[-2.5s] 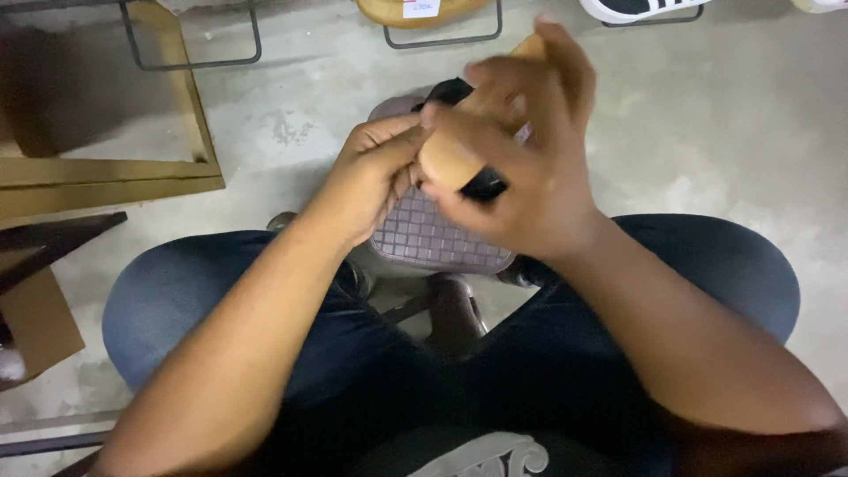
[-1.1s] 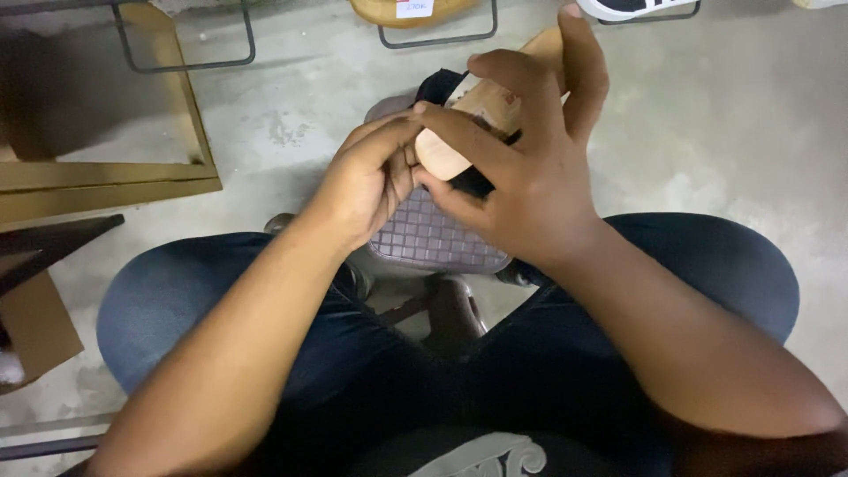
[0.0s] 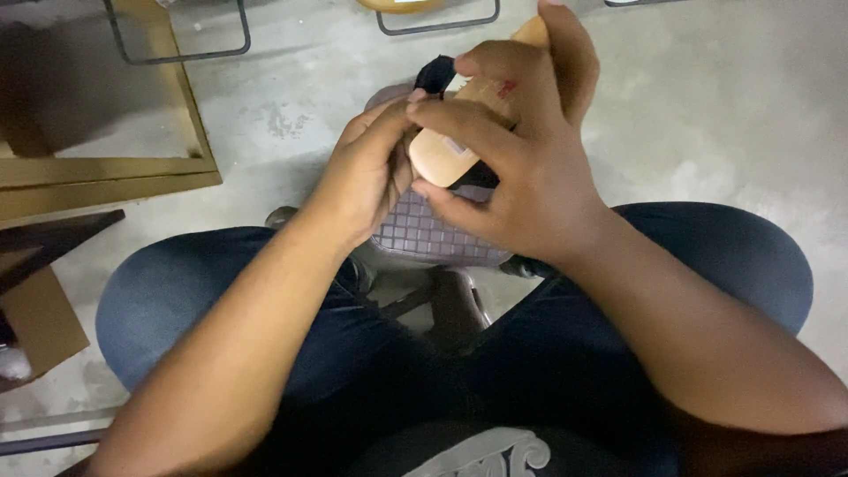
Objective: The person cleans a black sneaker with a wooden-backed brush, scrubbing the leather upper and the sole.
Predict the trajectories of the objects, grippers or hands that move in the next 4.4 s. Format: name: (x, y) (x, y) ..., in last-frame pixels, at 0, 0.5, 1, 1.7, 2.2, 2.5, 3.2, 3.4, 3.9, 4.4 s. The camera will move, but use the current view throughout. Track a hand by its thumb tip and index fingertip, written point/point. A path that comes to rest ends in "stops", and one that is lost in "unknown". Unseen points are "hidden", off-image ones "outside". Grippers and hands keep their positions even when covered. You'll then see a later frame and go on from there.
black sneaker with white heel patch: (456, 125) (458, 123) (459, 124) (460, 140) (463, 138) (450, 144) (443, 140) (438, 140) (441, 141) (446, 144)
wooden-backed shoe brush: (480, 103) (486, 98) (490, 97) (503, 93) (510, 73) (494, 93) (489, 110) (484, 108) (485, 107) (492, 96)
left hand: (418, 100)/(431, 109) (425, 103)/(450, 103) (422, 102)/(448, 100) (449, 124)/(455, 130) (445, 112)/(439, 140) (439, 107)/(427, 139) (429, 99)/(399, 138) (425, 99)/(397, 138) (433, 101)/(407, 139) (436, 105)/(428, 132)
right hand: (414, 152)/(415, 106) (419, 152)/(422, 97) (421, 155)/(423, 97) (463, 128)/(457, 58) (508, 79)/(488, 39) (500, 108)/(473, 54) (490, 127)/(470, 64) (482, 123)/(466, 63) (487, 126)/(467, 62) (494, 113)/(471, 55)

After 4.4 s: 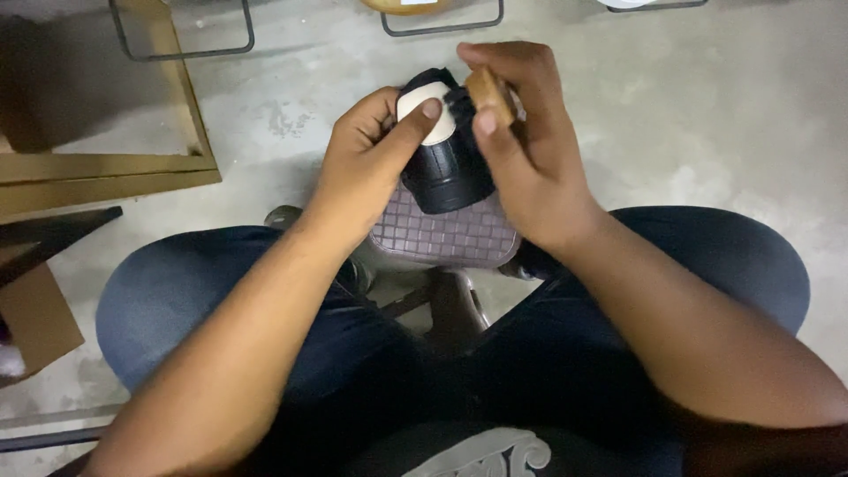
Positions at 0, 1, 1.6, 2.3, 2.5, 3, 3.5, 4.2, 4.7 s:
black sneaker with white heel patch: (441, 144) (452, 159) (452, 161) (438, 147) (434, 146) (421, 138) (427, 130) (402, 114) (412, 122)
wooden-backed shoe brush: (486, 98) (489, 95) (487, 113) (482, 117) (476, 103) (469, 110) (488, 101) (484, 111) (499, 94)
left hand: (432, 106)/(424, 133) (447, 121)/(457, 138) (448, 124)/(459, 138) (427, 105)/(438, 122) (419, 103)/(417, 135) (406, 92)/(407, 126) (403, 82)/(398, 126) (373, 60)/(387, 100) (398, 72)/(387, 120)
right hand: (488, 114)/(466, 57) (493, 102)/(470, 55) (497, 124)/(468, 63) (486, 132)/(462, 76) (473, 122)/(458, 73) (458, 137)/(446, 79) (483, 107)/(467, 59) (424, 169)/(432, 98) (434, 155)/(431, 90)

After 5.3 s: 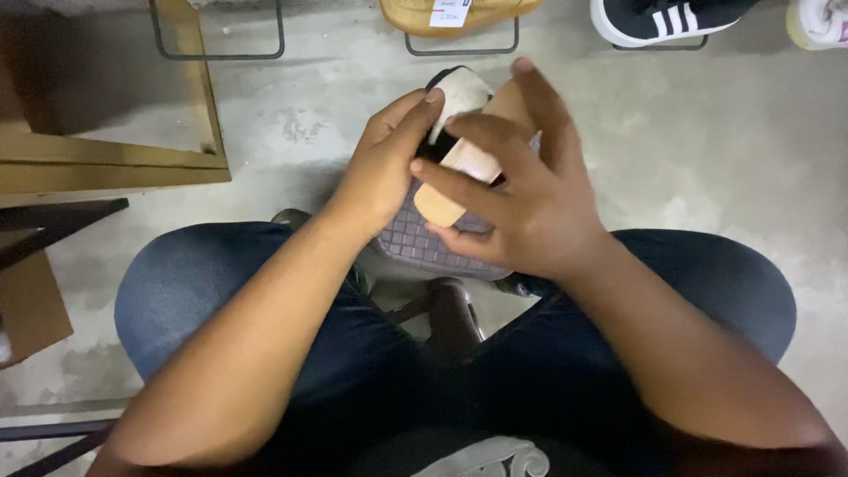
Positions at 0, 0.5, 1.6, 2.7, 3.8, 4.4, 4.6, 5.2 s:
black sneaker with white heel patch: (453, 130) (480, 151) (473, 147) (477, 150) (481, 154) (446, 156) (444, 157) (458, 191)
wooden-backed shoe brush: (477, 152) (503, 118) (494, 130) (528, 101) (517, 110) (563, 110) (560, 112) (535, 158)
left hand: (436, 97)/(421, 138) (458, 138)/(470, 154) (448, 120)/(456, 139) (448, 112)/(455, 136) (454, 114)/(472, 125) (428, 104)/(436, 136) (428, 107)/(431, 138) (432, 146)/(447, 173)
right hand: (426, 195)/(429, 156) (445, 171)/(455, 113) (437, 169)/(448, 127) (452, 140)/(470, 95) (458, 152)/(476, 90) (604, 79)/(573, 72) (596, 82)/(571, 71) (543, 155)/(531, 113)

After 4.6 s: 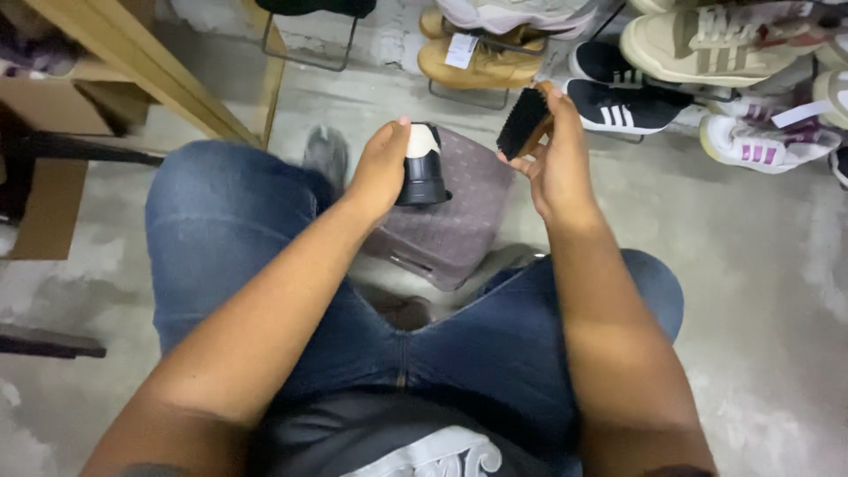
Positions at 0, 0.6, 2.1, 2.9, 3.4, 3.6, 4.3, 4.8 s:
black sneaker with white heel patch: (421, 166) (430, 198) (427, 200) (436, 202) (448, 199) (447, 191) (439, 185) (442, 182)
wooden-backed shoe brush: (527, 123) (487, 170) (469, 172) (490, 162) (505, 158) (475, 166) (469, 171) (464, 172)
left hand: (404, 118)/(409, 148) (405, 156)/(419, 182) (385, 157)/(405, 196) (407, 160)/(406, 202) (438, 171)/(448, 178) (428, 172)/(447, 174) (407, 158)/(439, 158) (405, 161)/(439, 165)
right hand: (557, 96)/(538, 85) (492, 167)/(484, 128) (450, 184)/(453, 141) (453, 178)/(467, 129) (452, 172)/(464, 131) (426, 192)/(429, 159) (422, 187)/(414, 183) (415, 196)/(408, 186)

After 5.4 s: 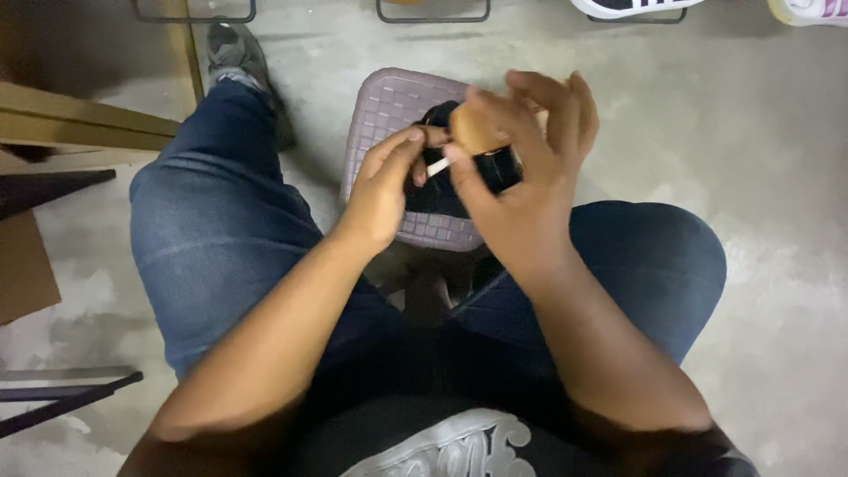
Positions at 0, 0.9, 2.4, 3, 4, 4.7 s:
wooden-backed shoe brush: (510, 123) (498, 131) (488, 135) (486, 141) (514, 123) (475, 139)
left hand: (417, 135)/(445, 141) (422, 138)/(425, 149) (418, 139)/(421, 154) (420, 141)/(423, 155) (415, 141)/(444, 142) (404, 137)/(419, 160)
right hand: (443, 146)/(464, 106) (458, 151)/(476, 102) (440, 155)/(458, 111) (435, 172)/(450, 122) (453, 153)/(461, 116) (421, 165)/(417, 142)

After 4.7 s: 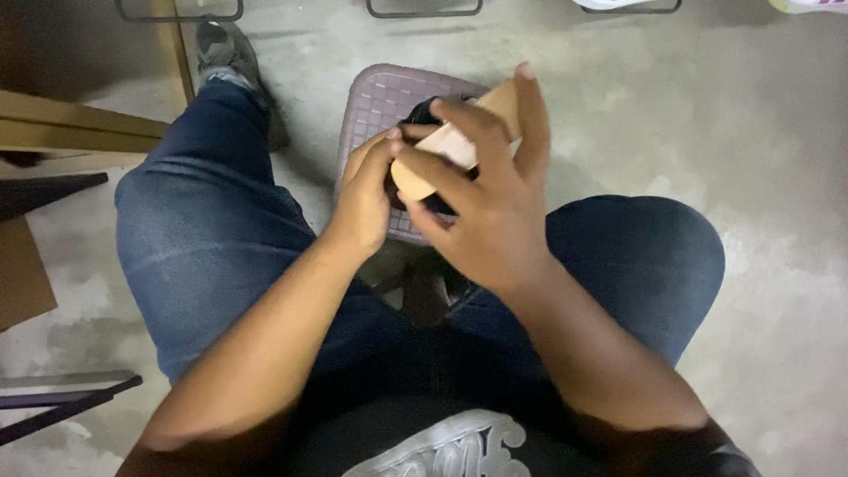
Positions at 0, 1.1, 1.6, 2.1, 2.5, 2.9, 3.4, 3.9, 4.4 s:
black sneaker with white heel patch: (435, 156) (429, 180) (417, 170) (419, 172) (426, 176) (429, 175) (420, 166) (426, 166) (432, 178)
wooden-backed shoe brush: (464, 138) (475, 141) (457, 160) (454, 164) (454, 160) (462, 151) (440, 162) (455, 151) (486, 131)
left hand: (394, 137)/(410, 159) (401, 134)/(416, 155) (378, 124)/(402, 153) (381, 121)/(408, 158) (391, 127)/(403, 168) (396, 133)/(402, 174) (387, 124)/(397, 164) (393, 121)/(403, 161) (412, 135)/(413, 171)
right hand: (410, 165)/(405, 142) (429, 168)/(446, 114) (431, 178)/(440, 125) (428, 172)/(436, 113) (423, 180)/(433, 121) (422, 175)/(429, 123) (396, 202)/(400, 156) (410, 185)/(418, 136) (444, 150)/(457, 101)

